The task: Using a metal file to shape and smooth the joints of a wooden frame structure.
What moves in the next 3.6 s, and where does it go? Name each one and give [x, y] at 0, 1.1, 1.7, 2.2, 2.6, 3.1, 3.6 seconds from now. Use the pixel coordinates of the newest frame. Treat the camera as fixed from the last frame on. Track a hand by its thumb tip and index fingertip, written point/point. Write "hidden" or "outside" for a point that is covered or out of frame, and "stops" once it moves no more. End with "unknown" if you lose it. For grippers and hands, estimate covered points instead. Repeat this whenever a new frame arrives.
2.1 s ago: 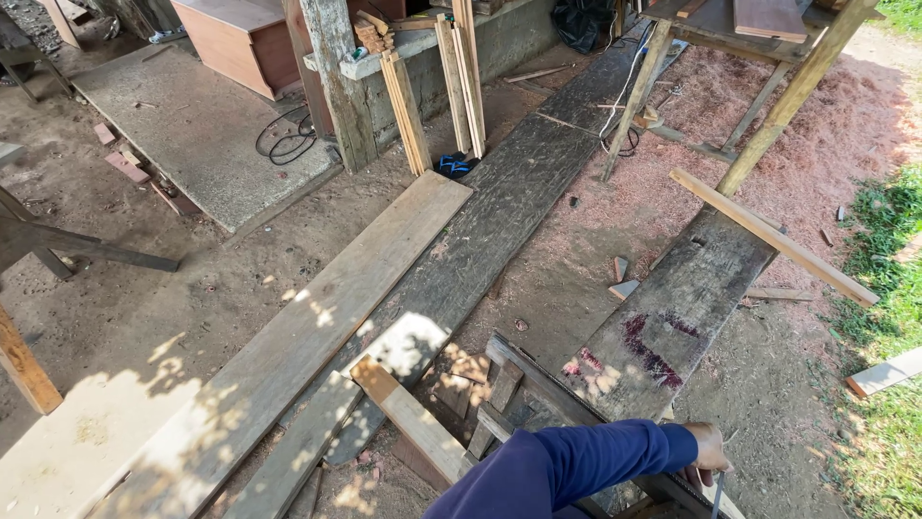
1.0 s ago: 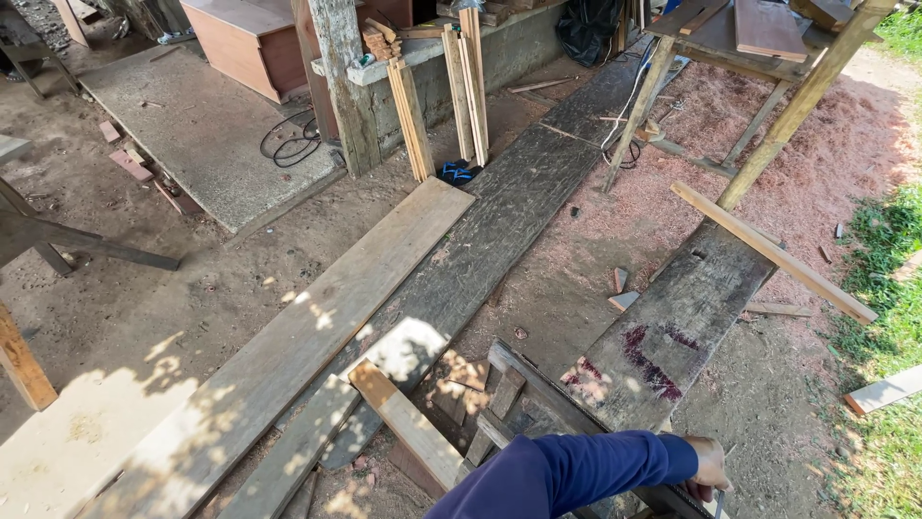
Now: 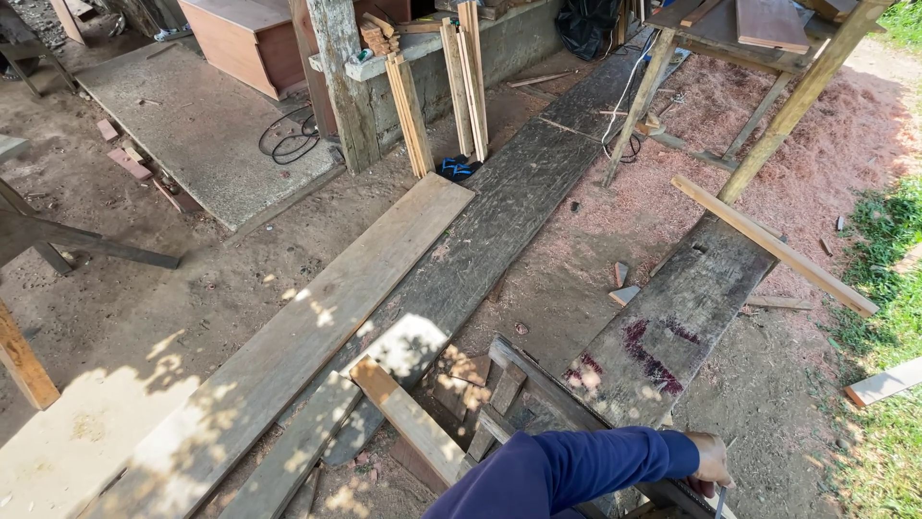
right hand: [695, 475]/[706, 497] [679, 484]/[705, 500] [680, 485]/[701, 498] [679, 485]/[705, 499] [670, 487]/[698, 499] [684, 487]/[706, 498] [686, 488]/[713, 495]

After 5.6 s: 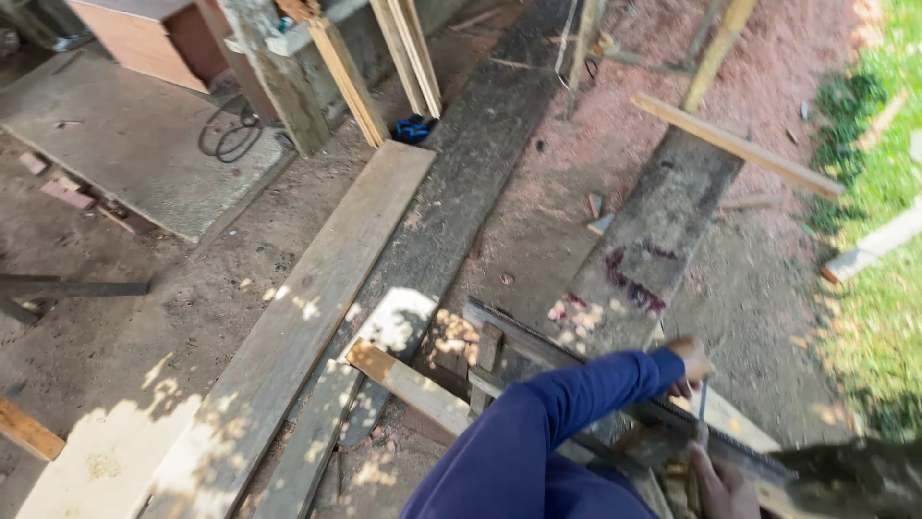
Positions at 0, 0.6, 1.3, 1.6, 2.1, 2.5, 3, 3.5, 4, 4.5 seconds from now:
metal file with wooden handle: [702, 422] [694, 493] [669, 481] [671, 490] [666, 496] [663, 486] [668, 474] stops
left hand: [717, 371]/[703, 386] [712, 417]/[702, 422] [681, 408]/[674, 410] [685, 416]/[679, 416] [683, 422]/[679, 420] [687, 421]/[680, 420] stops
right hand: [692, 453]/[696, 478] outside outside outside outside outside [657, 512]/outside [660, 509]/outside [667, 507]/outside [658, 518]/outside

